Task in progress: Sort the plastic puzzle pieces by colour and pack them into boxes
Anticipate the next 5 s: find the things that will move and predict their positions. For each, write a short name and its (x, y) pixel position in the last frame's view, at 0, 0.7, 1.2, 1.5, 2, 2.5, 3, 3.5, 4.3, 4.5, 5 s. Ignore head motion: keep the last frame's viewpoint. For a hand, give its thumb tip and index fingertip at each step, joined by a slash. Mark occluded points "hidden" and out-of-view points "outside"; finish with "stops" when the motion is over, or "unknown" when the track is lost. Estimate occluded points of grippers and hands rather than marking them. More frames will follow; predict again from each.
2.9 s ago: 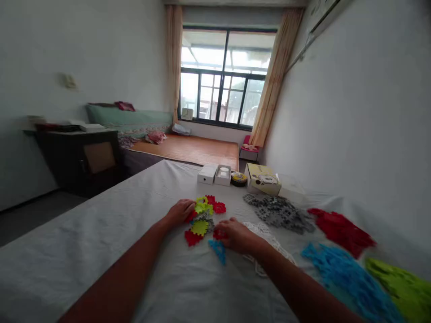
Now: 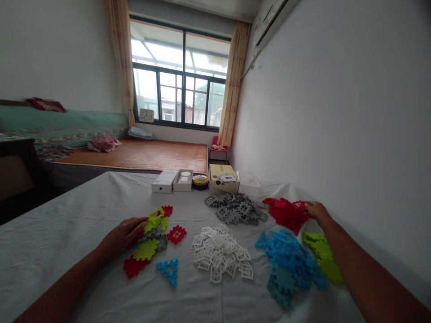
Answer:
red perforated square piece: (176, 234) (170, 240) (197, 222) (267, 204) hidden hidden hidden hidden hidden hidden hidden
lime green puzzle piece: hidden hidden (146, 227) (145, 222) (144, 226) (158, 240) (164, 260) (336, 248) hidden hidden hidden
left hand: (146, 225)/(149, 220) (140, 225)/(148, 219) (146, 235)/(149, 220) (147, 230)/(149, 216) (149, 232)/(152, 215) (146, 225)/(153, 217) (145, 223)/(149, 219) (147, 224)/(150, 220) (145, 224)/(150, 220) (147, 229)/(151, 222) (137, 225)/(145, 217)
right hand: (305, 203)/(301, 201) (181, 244)/(177, 234) (198, 229)/(199, 218) (263, 206)/(265, 203) (287, 197)/(288, 195) (170, 245)/(168, 234) (178, 264)/(170, 261) (347, 244)/(343, 238) (274, 271)/(268, 265) (254, 272)/(247, 260) (168, 242)/(161, 234)

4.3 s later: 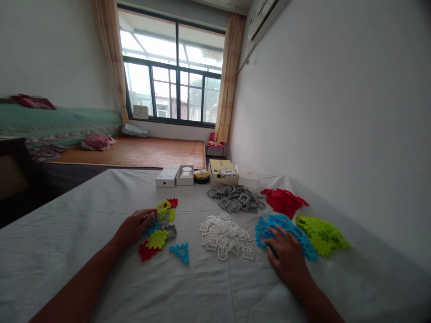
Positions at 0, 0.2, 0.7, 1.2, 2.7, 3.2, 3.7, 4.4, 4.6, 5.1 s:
blue puzzle piece: (152, 229) (152, 229) (152, 229) (152, 229) (261, 226) hidden hidden hidden hidden hidden
grey solid puzzle piece: hidden hidden hidden hidden (168, 224) (168, 224) (171, 224) (286, 216) (289, 219) (293, 217)
left hand: (155, 214)/(157, 212) (157, 218)/(159, 214) (147, 216)/(153, 208) (149, 211)/(156, 211) (161, 216)/(167, 219) (150, 213)/(157, 216) stops
right hand: (272, 248)/(267, 244) (255, 249)/(248, 240) (177, 229)/(171, 222) (177, 226)/(171, 212) (257, 225)/(254, 214) (169, 234)/(168, 217) (175, 224)/(172, 225) (294, 219)/(295, 211) (297, 223)/(301, 216) (301, 224)/(306, 222)

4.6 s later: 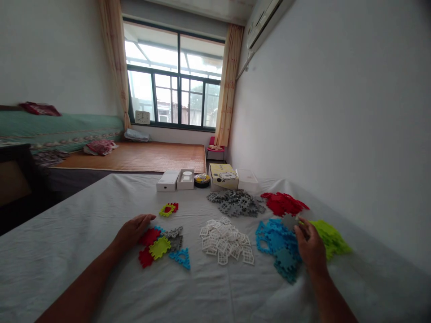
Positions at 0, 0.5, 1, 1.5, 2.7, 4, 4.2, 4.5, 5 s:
grey solid puzzle piece: (289, 222) (292, 220) (241, 196) hidden hidden hidden hidden hidden hidden
grey perforated square piece: (176, 242) (176, 242) (176, 242) (176, 242) (176, 242) (180, 255) (181, 249) (208, 212) hidden
right hand: (296, 226)/(300, 219) (300, 226)/(305, 224) (246, 194)/(246, 191) (171, 244)/(168, 231) (182, 244)/(178, 233) (180, 266)/(173, 254) (183, 261)/(171, 246) (209, 221)/(204, 208) (181, 271)/(178, 261)

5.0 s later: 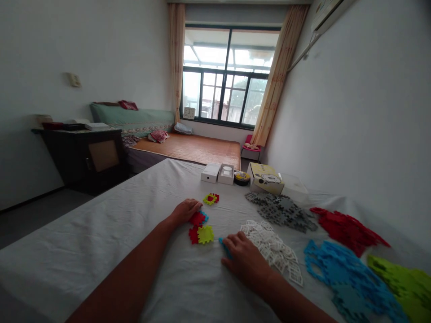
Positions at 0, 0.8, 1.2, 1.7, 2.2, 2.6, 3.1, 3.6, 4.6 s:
blue triangle piece: (224, 246) (227, 252) (309, 241) hidden hidden hidden hidden hidden hidden
blue open square piece: (204, 217) (204, 217) (204, 217) (204, 217) (205, 222) (214, 221) (249, 243) (318, 248) hidden
red square piece: (197, 219) (197, 219) (197, 219) (197, 219) (197, 219) (210, 211) (237, 230) (239, 245) (319, 213)
right hand: (224, 257)/(221, 247) (226, 251)/(219, 248) (305, 240)/(300, 232) (290, 244)/(282, 234) (211, 226)/(200, 214) (215, 229)/(214, 212) (252, 241)/(244, 227) (315, 247)/(311, 234) (325, 215)/(319, 211)

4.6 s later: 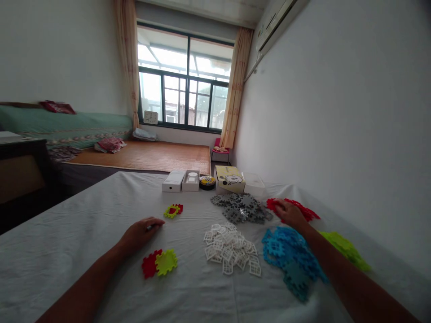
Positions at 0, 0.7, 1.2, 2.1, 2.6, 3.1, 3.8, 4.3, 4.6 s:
lime green square piece: (166, 262) (166, 262) (161, 271) (188, 256) (188, 256) (188, 256) (208, 297) (356, 239) hidden
red square piece: (150, 265) (150, 265) (150, 265) (149, 275) (253, 217) hidden hidden hidden hidden
right hand: (276, 207)/(272, 204) (238, 219)/(231, 216) (157, 280)/(151, 269) (147, 290)/(147, 284) (255, 210)/(252, 212) (255, 207)/(251, 205) (208, 315)/(196, 290) (352, 238)/(355, 235) (358, 259)/(363, 258)

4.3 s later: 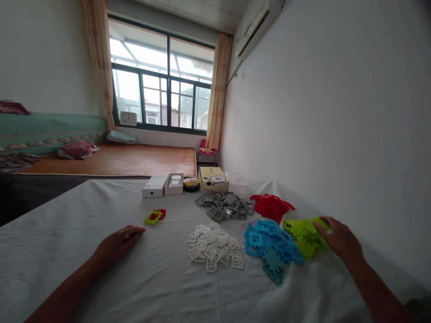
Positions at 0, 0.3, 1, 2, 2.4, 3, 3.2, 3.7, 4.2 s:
red square piece: (161, 214) (161, 214) (161, 214) (161, 214) (161, 214) (153, 253) (162, 243) (259, 200) hidden
lime green open frame piece: (154, 217) (154, 217) (154, 217) (283, 230) (316, 237) hidden hidden hidden hidden
right hand: (317, 223)/(320, 221) (322, 241)/(326, 239) (162, 236)/(158, 224) (284, 231)/(288, 229) (322, 241)/(325, 240) (149, 264)/(143, 250) (157, 250)/(158, 250) (263, 197)/(262, 199) unknown

